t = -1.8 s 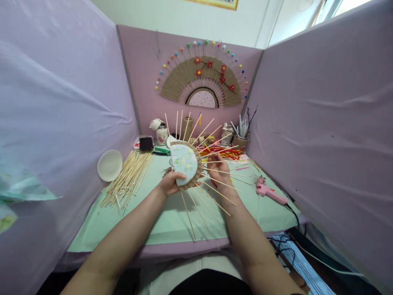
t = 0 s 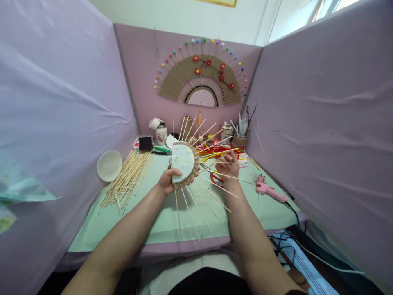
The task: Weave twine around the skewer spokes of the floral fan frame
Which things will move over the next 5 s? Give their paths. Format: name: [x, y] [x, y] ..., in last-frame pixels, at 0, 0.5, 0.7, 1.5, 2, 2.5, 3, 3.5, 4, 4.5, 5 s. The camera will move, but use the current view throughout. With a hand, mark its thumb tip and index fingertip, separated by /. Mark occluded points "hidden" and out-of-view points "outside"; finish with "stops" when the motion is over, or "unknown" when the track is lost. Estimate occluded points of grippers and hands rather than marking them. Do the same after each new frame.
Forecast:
jute twine strand: [214, 160] [213, 161] [212, 162] [209, 159] [209, 158] [206, 158] [205, 159] [205, 159] [210, 162] [220, 160] [225, 161]
right hand: [230, 150]/[232, 156] [227, 150]/[228, 151] [225, 150]/[228, 150] [216, 152]/[217, 149] [216, 152]/[218, 151] [213, 152]/[215, 153] [212, 153]/[213, 153] [212, 152]/[208, 152] [222, 148]/[223, 155] [241, 150]/[244, 152] [253, 150]/[253, 151]

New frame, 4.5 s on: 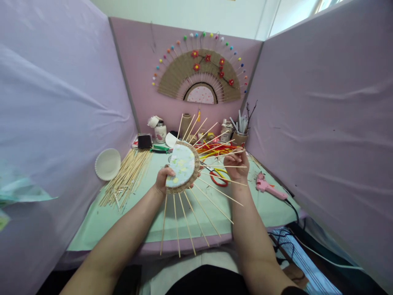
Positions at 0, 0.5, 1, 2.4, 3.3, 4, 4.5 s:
left hand: [174, 175]/[191, 158] [176, 176]/[194, 160] [176, 180]/[197, 165] [176, 174]/[192, 158] stops
right hand: [241, 148]/[244, 150] [253, 148]/[253, 149] [233, 149]/[233, 146] [254, 150]/[253, 147] [255, 151]/[256, 148] stops

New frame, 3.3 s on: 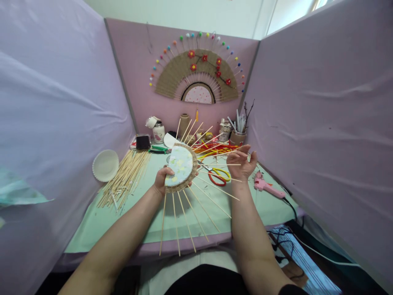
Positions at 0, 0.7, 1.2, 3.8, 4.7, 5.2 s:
floral fan frame with skewer spokes: [182, 166] [182, 166] [184, 167] [185, 184] [180, 188] [177, 183]
jute twine strand: [220, 156] [221, 156] [221, 157] [198, 167] [199, 164] [193, 168]
left hand: [173, 174]/[189, 157] [174, 174]/[190, 158] [175, 174]/[191, 159] [186, 169]/[185, 166] [180, 172]/[184, 174] [175, 165]/[180, 164]
right hand: [253, 150]/[253, 147] [255, 151]/[256, 146] [253, 150]/[253, 146] [190, 164]/[188, 163] [198, 161]/[199, 160] [192, 169]/[190, 171]

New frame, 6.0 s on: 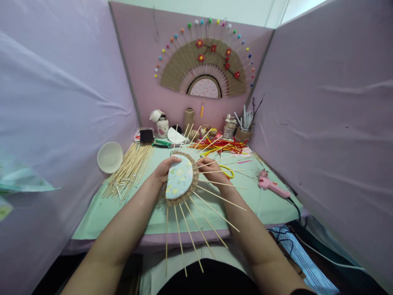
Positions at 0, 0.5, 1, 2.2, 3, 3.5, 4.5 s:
floral fan frame with skewer spokes: [182, 179] [182, 180] [183, 181] [188, 185] [187, 184] [186, 182] [189, 186]
jute twine strand: [198, 163] [198, 163] [200, 162] [216, 158] [210, 146] [189, 149] [205, 145]
left hand: [181, 162]/[186, 162] [181, 163]/[186, 163] [182, 164]/[190, 163] [183, 168]/[197, 164] [183, 168]/[194, 164] [182, 167]/[191, 166] [185, 170]/[193, 170]
right hand: [195, 164]/[196, 167] [195, 166]/[196, 168] [198, 163]/[198, 163] [234, 143]/[233, 147] [217, 132]/[219, 137] [188, 139]/[188, 143] [211, 133]/[213, 131]

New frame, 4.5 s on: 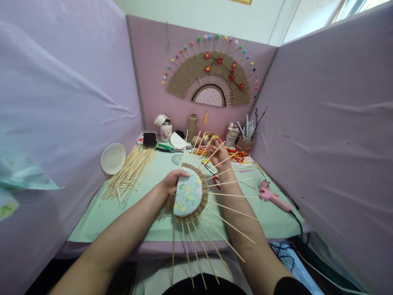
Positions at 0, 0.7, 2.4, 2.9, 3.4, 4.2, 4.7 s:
jute twine strand: [208, 152] [206, 146] hidden [200, 154] [206, 150] [203, 145] [202, 145]
left hand: [188, 176]/[196, 177] [187, 177]/[196, 176] [192, 165]/[201, 169] [195, 167]/[205, 166] unknown
right hand: [215, 141]/[218, 139] [212, 133]/[215, 130] unknown

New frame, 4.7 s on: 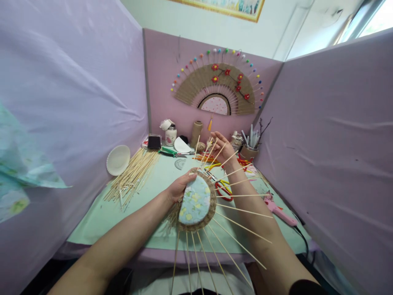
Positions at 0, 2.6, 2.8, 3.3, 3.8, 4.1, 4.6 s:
floral fan frame with skewer spokes: [198, 201] [200, 200] [199, 201] [197, 200] [196, 201] [194, 196] [192, 188]
jute twine strand: [207, 152] [197, 159] [200, 156] [201, 151] [202, 147] [205, 157] [205, 167]
left hand: [198, 175]/[202, 171] [194, 170]/[195, 168] [194, 170]/[194, 169] [195, 170]/[194, 168] [197, 171]/[195, 170] [193, 167]/[190, 166] [189, 162]/[183, 162]
right hand: [214, 139]/[217, 133] [196, 156]/[197, 152] [200, 150]/[203, 148] [201, 141]/[204, 138] [207, 135]/[212, 132] [213, 146]/[216, 144] [210, 167]/[209, 167]

